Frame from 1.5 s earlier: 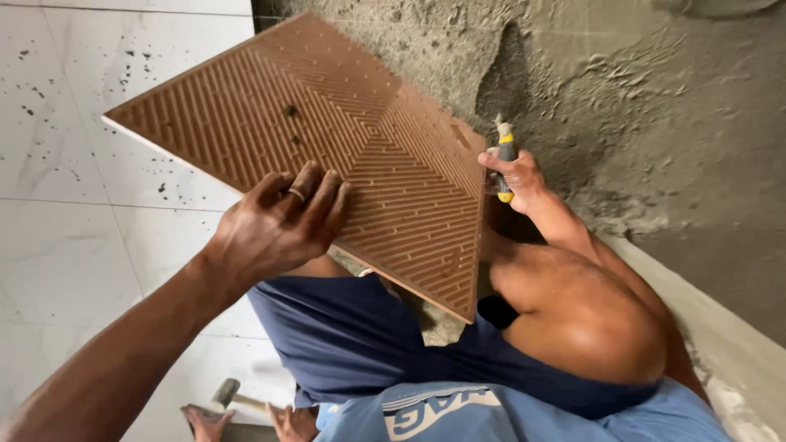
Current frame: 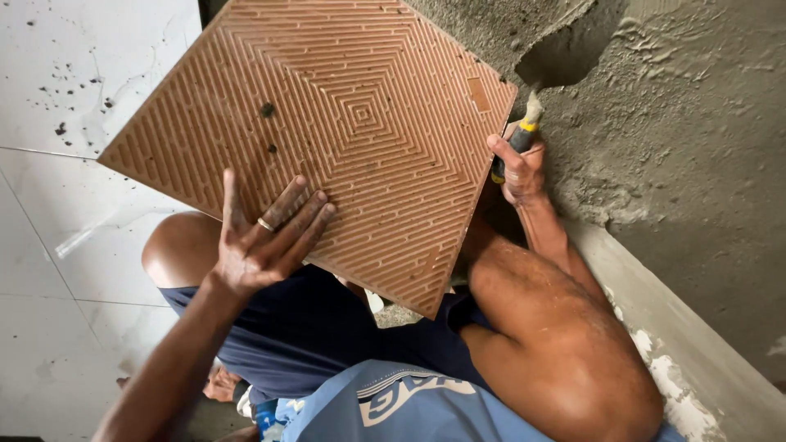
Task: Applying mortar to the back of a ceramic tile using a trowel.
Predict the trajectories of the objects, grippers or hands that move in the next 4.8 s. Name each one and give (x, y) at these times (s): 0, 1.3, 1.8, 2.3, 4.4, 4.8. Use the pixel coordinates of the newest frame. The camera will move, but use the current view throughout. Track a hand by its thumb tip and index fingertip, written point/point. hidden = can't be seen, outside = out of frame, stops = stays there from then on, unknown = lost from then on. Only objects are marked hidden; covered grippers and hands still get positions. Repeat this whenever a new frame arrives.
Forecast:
square ceramic tile with ribbed terracotta back: (344, 123) (339, 158) (329, 157) (337, 161) hidden (312, 165)
trowel with grey and yellow handle: (536, 101) (503, 120) (500, 123) (546, 111) outside outside
left hand: (309, 225)/(327, 209) (283, 295)/(230, 253) (272, 289)/(253, 261) (237, 290)/(265, 258) unknown
right hand: (490, 140)/(504, 144) (471, 159)/(486, 160) (475, 164)/(489, 164) (520, 148)/(533, 143) outside outside

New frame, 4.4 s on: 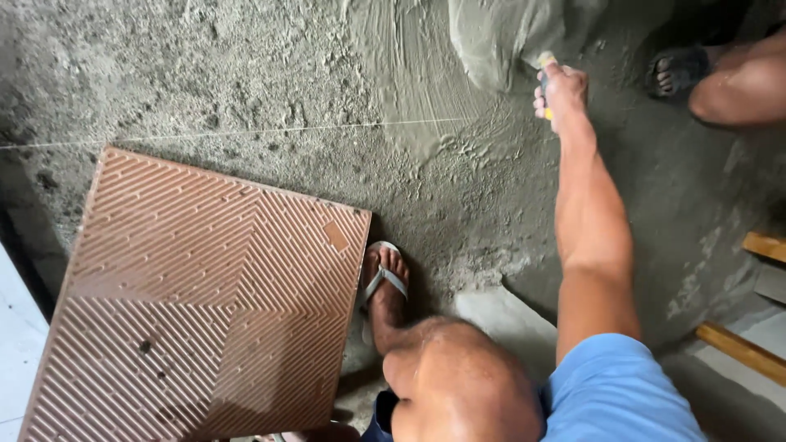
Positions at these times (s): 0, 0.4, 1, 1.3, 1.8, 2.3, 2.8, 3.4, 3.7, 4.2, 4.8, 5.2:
square ceramic tile with ribbed terracotta back: hidden (213, 305) (209, 307) (201, 321) (188, 338) (188, 321) (204, 293) (204, 293) (205, 302) (199, 312) (173, 341) (191, 323)
trowel with grey and yellow handle: (544, 59) (516, 79) (441, 221) (295, 349) (266, 367) (282, 360) (444, 169) (472, 58) (488, 54) (446, 203) (244, 332) (245, 346)
right hand: (554, 59)/(546, 76) (533, 83)/(517, 95) (461, 245)/(451, 242) (331, 376)/(322, 351) (311, 383)/(291, 369) (320, 388)/(309, 362) (459, 200)/(457, 186) (477, 58)/(471, 64) (495, 58)/(489, 65) (458, 235)/(453, 220) (282, 361)/(269, 341) (291, 369)/(281, 354)

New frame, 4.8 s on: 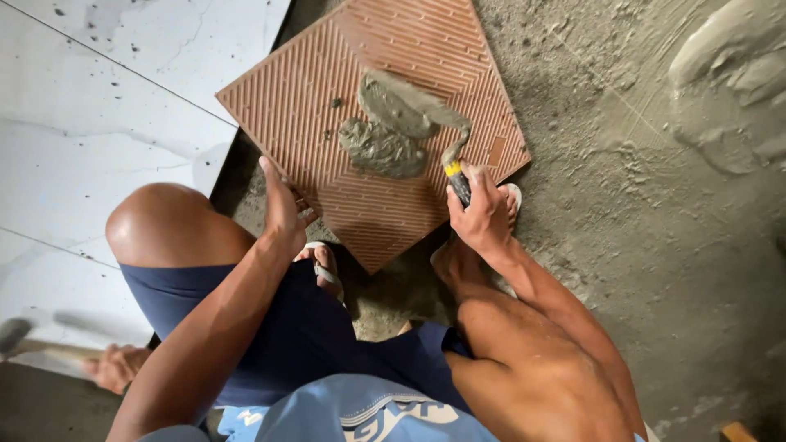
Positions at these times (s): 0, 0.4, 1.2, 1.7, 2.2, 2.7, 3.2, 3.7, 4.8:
trowel with grey and yellow handle: (448, 142) (437, 155) (686, 88) (759, 81) (733, 113) (641, 154) (487, 194) (473, 201) (516, 151)
left hand: (261, 152)/(308, 167) (268, 159)/(310, 177) (276, 158)/(307, 182) (278, 160)/(306, 178) (281, 160)/(308, 180) (266, 148)/(298, 171) (258, 143)/(289, 160) (256, 148)/(284, 163) (259, 143)/(299, 160)
right hand: (451, 188)/(462, 162) (452, 200)/(461, 180) (706, 105)/(690, 104) (762, 91)/(748, 98) (729, 128)/(721, 126) (631, 190)/(640, 181) (481, 225)/(493, 215) (474, 225)/(482, 222) (506, 189)/(525, 196)

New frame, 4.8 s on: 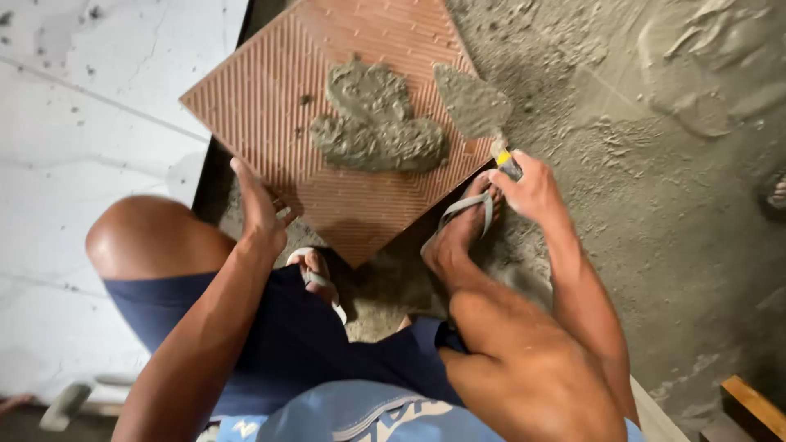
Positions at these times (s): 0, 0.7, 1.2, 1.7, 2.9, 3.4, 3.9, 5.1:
square ceramic tile with ribbed terracotta back: (350, 113) (359, 112) (357, 116) (351, 115) (349, 122) (320, 126) (323, 117) (326, 120)
trowel with grey and yellow handle: (493, 135) (479, 139) (477, 141) (479, 137) (476, 153) (443, 150) (447, 149) (456, 145)
left hand: (231, 153)/(276, 165) (239, 150)/(262, 170) (252, 157)/(266, 171) (251, 160)/(266, 167) (237, 156)/(258, 167) (194, 179)/(210, 174) (204, 161)/(195, 171) (201, 179)/(230, 180)
right hand: (486, 174)/(506, 179) (512, 117)/(505, 135) (500, 109)/(499, 133) (502, 105)/(500, 133) (495, 128)/(495, 142) (481, 117)/(457, 137) (480, 122)/(464, 133) (481, 104)/(451, 121)

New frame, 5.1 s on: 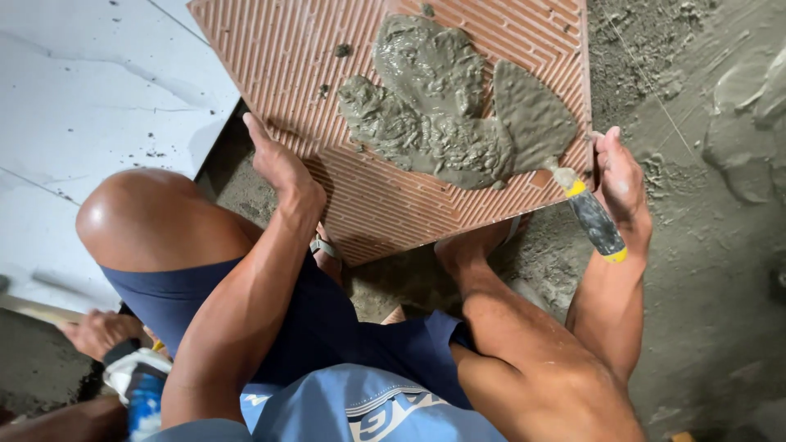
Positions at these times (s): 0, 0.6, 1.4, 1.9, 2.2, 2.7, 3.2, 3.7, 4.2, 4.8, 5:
square ceramic tile with ribbed terracotta back: (411, 92) (414, 142) (434, 83) (436, 71) (397, 88) (356, 52) (334, 20) (332, 23) outside outside outside
trowel with grey and yellow handle: (558, 169) (559, 174) (571, 167) (620, 152) (566, 161) (562, 110) (586, 31) (575, 23) outside outside outside
left hand: (251, 121)/(284, 128) (247, 138)/(277, 106) (247, 142)/(291, 146) (260, 131)/(301, 144) (236, 144)/(278, 142) (185, 146)/(238, 137) (146, 164)/(210, 134) (146, 135)/(209, 112) (110, 124)/(186, 91) (39, 161)/(146, 102) (27, 164)/(138, 104)
right hand: (616, 131)/(565, 137) (597, 138)/(587, 157) (566, 179)/(591, 139) (599, 185)/(647, 121) (574, 160)/(589, 137) (567, 139)/(574, 76) (587, 86)/outside outside/(569, 17) outside outside outside

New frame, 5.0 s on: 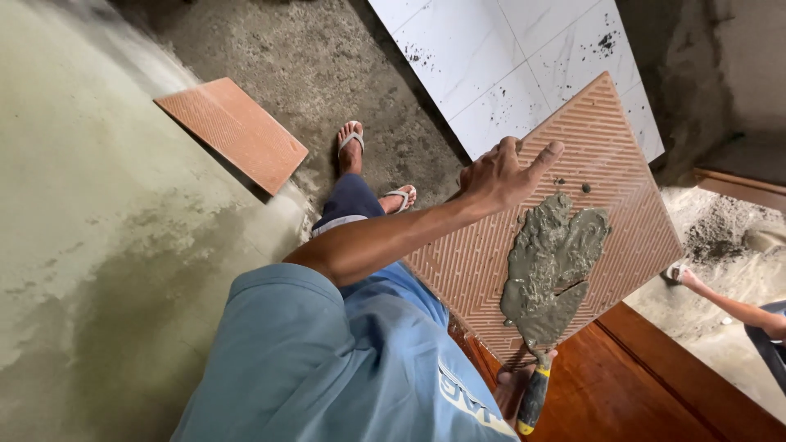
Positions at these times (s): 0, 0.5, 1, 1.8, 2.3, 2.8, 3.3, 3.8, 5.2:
square ceramic tile with ribbed terracotta back: (555, 233) (540, 239) (524, 240) (531, 244) (528, 242) (526, 238) (518, 244) (506, 305) (496, 289)
trowel with grey and yellow handle: (542, 354) (530, 359) (509, 355) (519, 358) (515, 353) (510, 341) (503, 343) (465, 418) (430, 393)
left hand: (554, 147)/(517, 158) (547, 156)/(506, 163) (521, 162)/(484, 154) (533, 162)/(495, 172) (527, 165)/(488, 165) (524, 157)/(486, 155) (521, 162)/(484, 157) (492, 214)/(477, 217) (488, 218)/(480, 214)
right hand: (551, 362)/(543, 354) (511, 377)/(505, 374) (526, 357)/(511, 348) (523, 351)/(516, 349) (527, 353)/(514, 345) (513, 346)/(504, 333) (504, 339)/(499, 329) (470, 437)/(461, 414) (457, 405)/(442, 400)

